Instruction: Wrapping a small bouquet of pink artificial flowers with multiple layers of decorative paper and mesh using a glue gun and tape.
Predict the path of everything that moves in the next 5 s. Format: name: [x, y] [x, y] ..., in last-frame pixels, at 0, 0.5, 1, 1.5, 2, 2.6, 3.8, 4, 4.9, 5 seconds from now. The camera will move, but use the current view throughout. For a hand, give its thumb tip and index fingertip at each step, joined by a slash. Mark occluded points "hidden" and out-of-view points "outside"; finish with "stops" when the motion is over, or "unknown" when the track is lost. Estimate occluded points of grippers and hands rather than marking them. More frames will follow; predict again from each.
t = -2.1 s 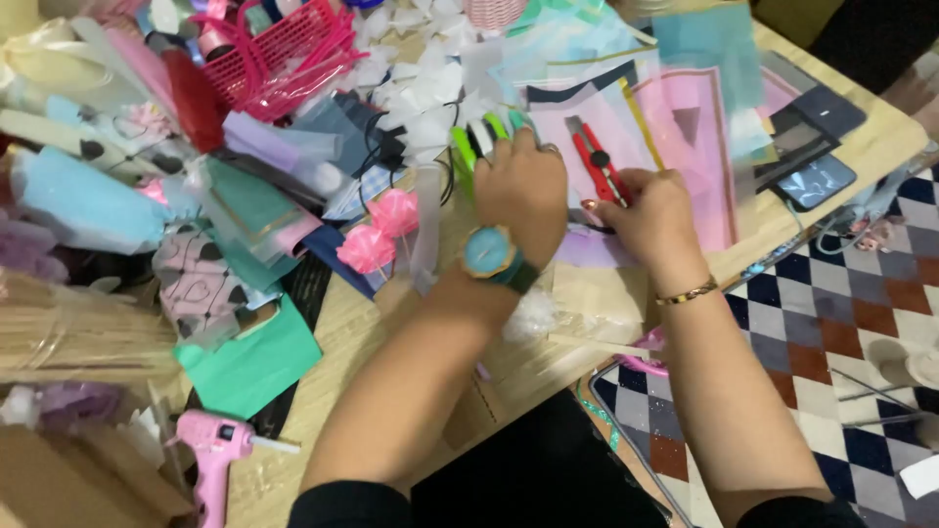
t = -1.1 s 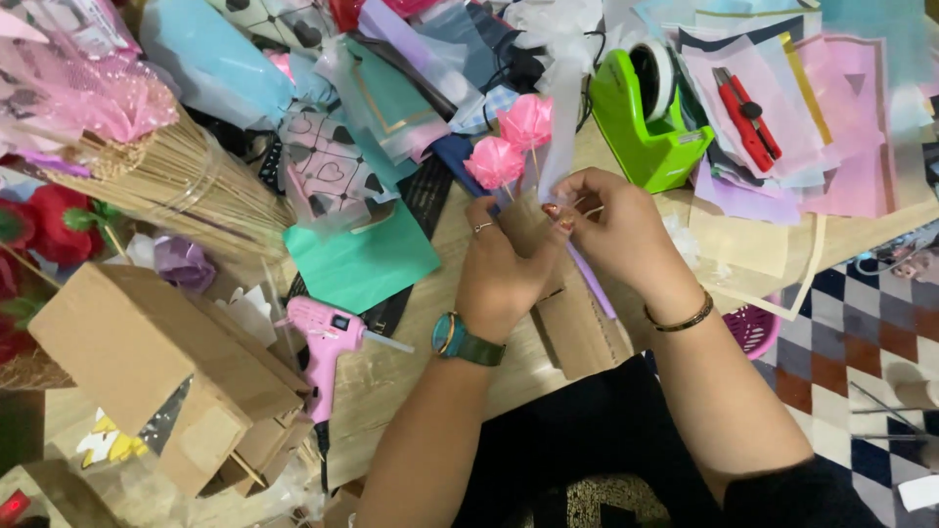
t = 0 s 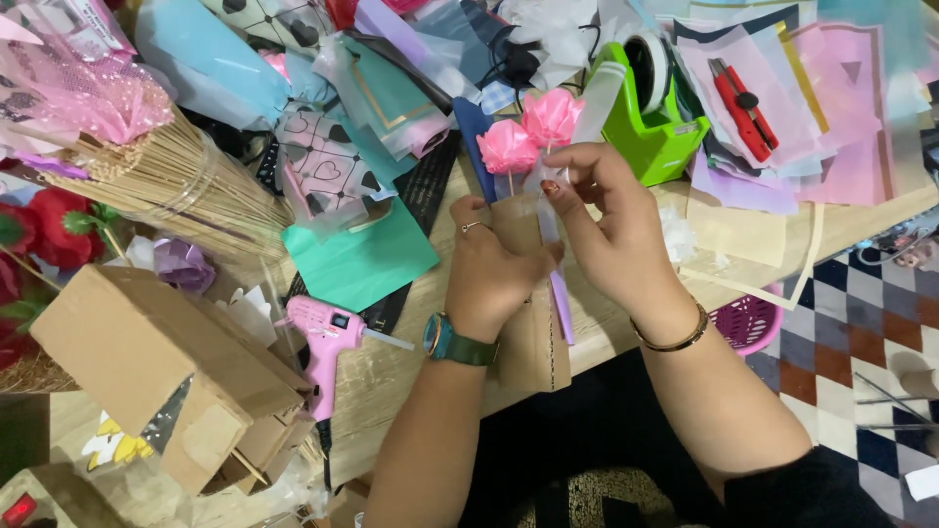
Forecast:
pink flower bouquet on cardboard base with blue paper: [522, 227] [528, 228] [536, 225] [526, 228] [524, 235] [492, 253] [499, 254] [499, 254] [487, 242] [488, 228]
translucent lilac gradient wrapping sheet: [552, 220] [564, 242] [562, 178] [533, 243] [499, 319] [526, 207] [601, 203] [601, 203] [508, 213] [506, 196]
small piece of clear tape: [555, 176] [575, 181] [584, 222] [583, 215] [587, 181] [637, 207] hidden hidden hidden hidden
left hand: [569, 247]/[487, 205] [580, 224]/[521, 206] [558, 232]/[507, 205] [557, 240]/[498, 202] [562, 239]/[491, 208] [508, 219]/[489, 188] [696, 318]/[635, 205] [525, 215]/[505, 163] [505, 239]/[445, 232] [498, 227]/[451, 215]
right hand: [553, 182]/[551, 156] [604, 164]/[563, 154] [580, 239]/[573, 195] [604, 228]/[596, 200] [619, 171]/[602, 172] [636, 229]/[651, 163] [771, 198]/[783, 164] [661, 223]/[647, 193] [522, 191]/[505, 209] [539, 172]/[517, 187]

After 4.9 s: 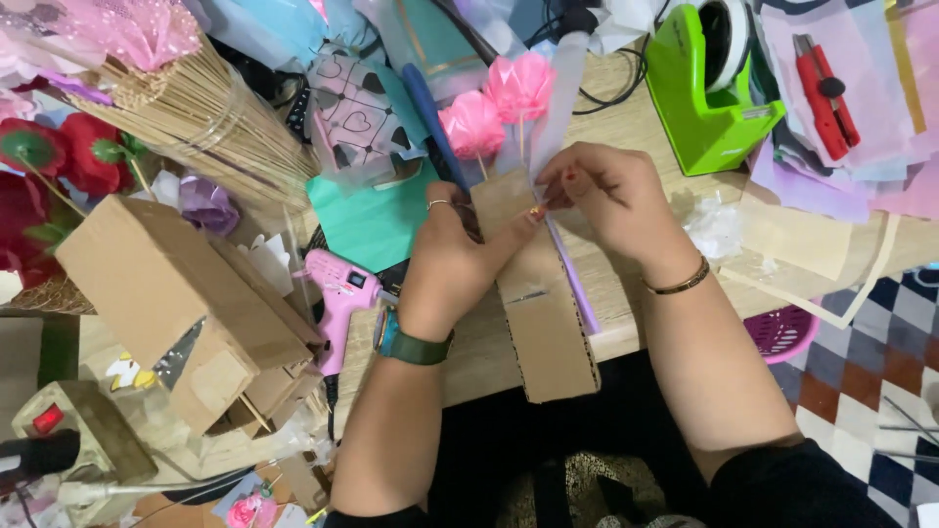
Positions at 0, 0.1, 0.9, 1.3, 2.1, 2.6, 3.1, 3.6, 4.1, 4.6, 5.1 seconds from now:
pink flower bouquet on cardboard base with blue paper: [516, 217] [519, 202] [518, 186] [533, 184] [539, 202] [538, 190] [544, 199] [550, 196] [543, 196] [542, 197] [540, 205]
translucent lilac gradient wrapping sheet: [546, 191] [548, 172] [558, 164] [548, 207] [530, 290] [485, 175] [500, 209] [500, 194] [493, 185] [497, 185] [486, 211]
left hand: [536, 216]/[473, 202] [531, 203]/[481, 185] [540, 222]/[468, 169] [545, 222]/[496, 163] [561, 243]/[516, 192] [551, 208]/[531, 211] [551, 224]/[499, 163] [536, 244]/[534, 177] [519, 209]/[513, 176] [519, 204]/[511, 191] [485, 184]/[478, 173]
right hand: [562, 166]/[540, 184] [583, 146]/[557, 161] [551, 197]/[562, 145] [567, 176]/[537, 144] [559, 213]/[539, 171] [566, 213]/[538, 173] [571, 168]/[560, 168] [534, 219]/[546, 163] [537, 227]/[538, 159] [537, 214]/[542, 158] [546, 221]/[541, 166]

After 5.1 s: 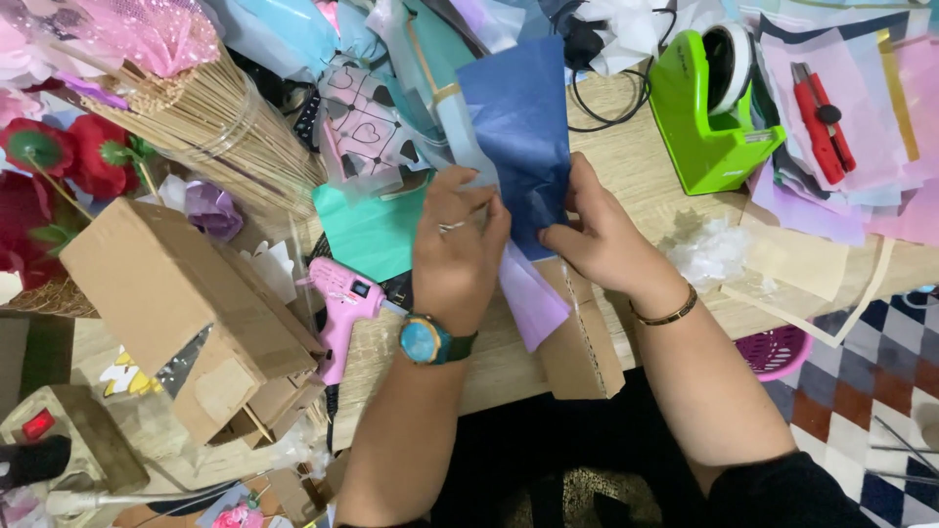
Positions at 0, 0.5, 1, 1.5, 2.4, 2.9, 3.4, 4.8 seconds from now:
pink flower bouquet on cardboard base with blue paper: [540, 217] [553, 209] [570, 209] [578, 212] stops
translucent lilac gradient wrapping sheet: [496, 220] [502, 204] [513, 200] [518, 201] [522, 201] [527, 203] [531, 203] [548, 194]
left hand: [489, 195]/[483, 184] [489, 206]/[445, 174] [490, 202]/[437, 176] [498, 205]/[449, 179] [509, 211]/[471, 178] [511, 196]/[474, 173] [510, 201]/[469, 180] [505, 208]/[468, 191]
right hand: [546, 233]/[542, 179] [556, 203]/[567, 144] [542, 195]/[565, 154] [531, 215]/[529, 202] [536, 209]/[527, 191] [540, 205]/[532, 194] [547, 200]/[537, 192] [586, 168]/[577, 177]

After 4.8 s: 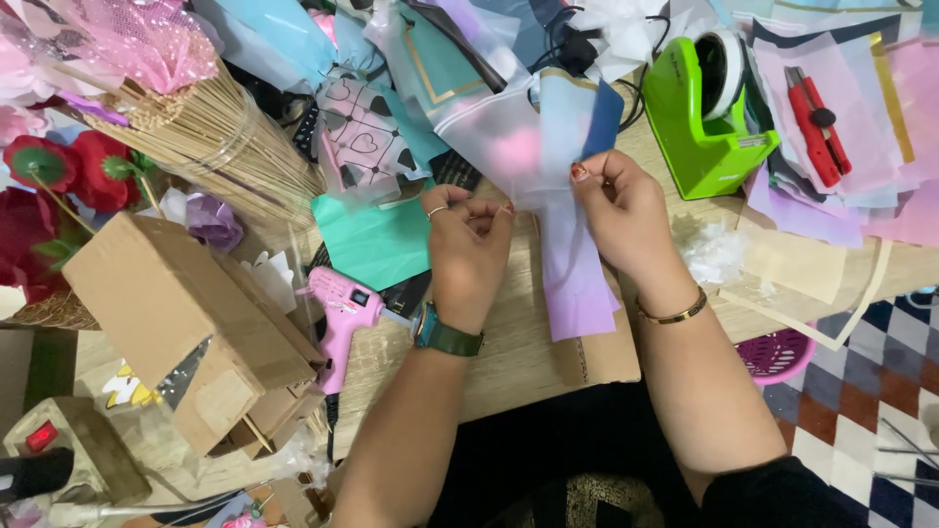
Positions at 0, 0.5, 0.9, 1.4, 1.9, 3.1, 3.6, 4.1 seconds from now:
left hand: [503, 212]/[466, 196] [499, 222]/[474, 206] [498, 229]/[529, 200] [560, 228]/[533, 214] [557, 224]/[535, 231] [560, 219]/[546, 212] [562, 219]/[551, 220] [560, 212]/[546, 214]

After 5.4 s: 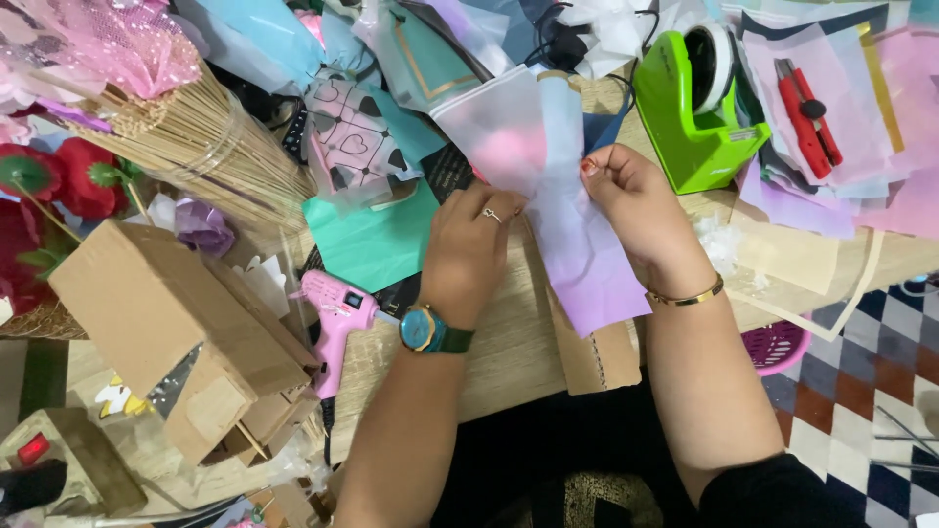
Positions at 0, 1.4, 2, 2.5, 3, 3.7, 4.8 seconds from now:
pink flower bouquet on cardboard base with blue paper: [558, 223] [490, 219] [498, 218] stops
translucent lilac gradient wrapping sheet: [552, 194] [615, 142] [571, 165] [578, 152] [567, 140] [542, 166] [534, 176]
left hand: [507, 210]/[516, 209] [427, 197]/[438, 174] [461, 177]/[429, 144] [586, 224]/[563, 178] [585, 246]/[536, 171] [532, 232]/[504, 184] [530, 250]/[497, 193]
right hand: [585, 168]/[575, 175] [674, 119]/[675, 110] [634, 134]/[623, 116] [634, 128]/[626, 118] [679, 74]/[679, 59] [541, 226]/[548, 196] [575, 194]/[573, 202]

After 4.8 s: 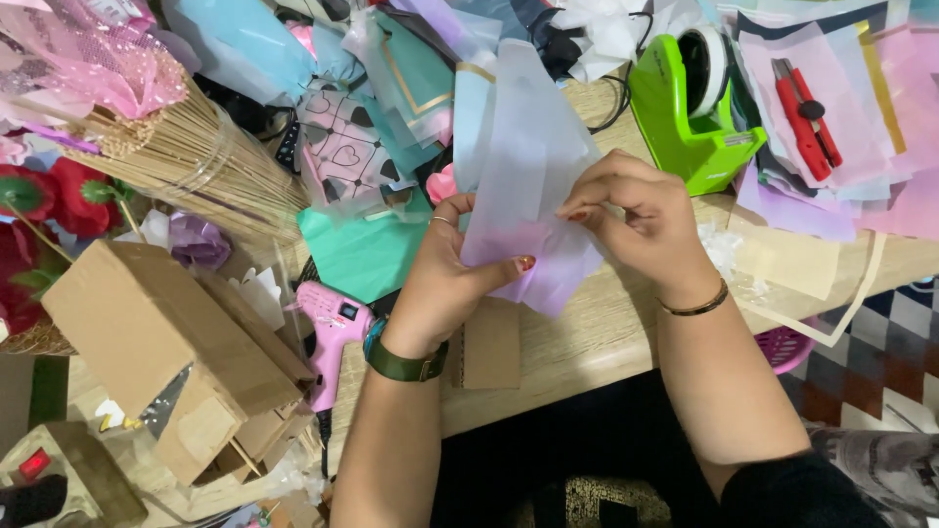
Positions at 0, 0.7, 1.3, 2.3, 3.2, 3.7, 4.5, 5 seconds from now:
translucent lilac gradient wrapping sheet: [525, 188] [532, 197] [526, 192] [536, 210] [601, 173] [640, 177] [634, 179] [597, 183]
left hand: [522, 262]/[489, 204] [531, 262]/[489, 203] [526, 262]/[488, 210] [519, 281]/[494, 226] [590, 248]/[562, 192] [615, 257]/[592, 196] [608, 252]/[589, 197] [578, 258]/[554, 193]
right hand: [566, 206]/[565, 215] [539, 229]/[547, 235] [538, 247]/[548, 233] [540, 210]/[543, 222] [727, 227]/[714, 225] [707, 278]/[697, 249] [693, 301]/[707, 224] [751, 233]/[717, 218]

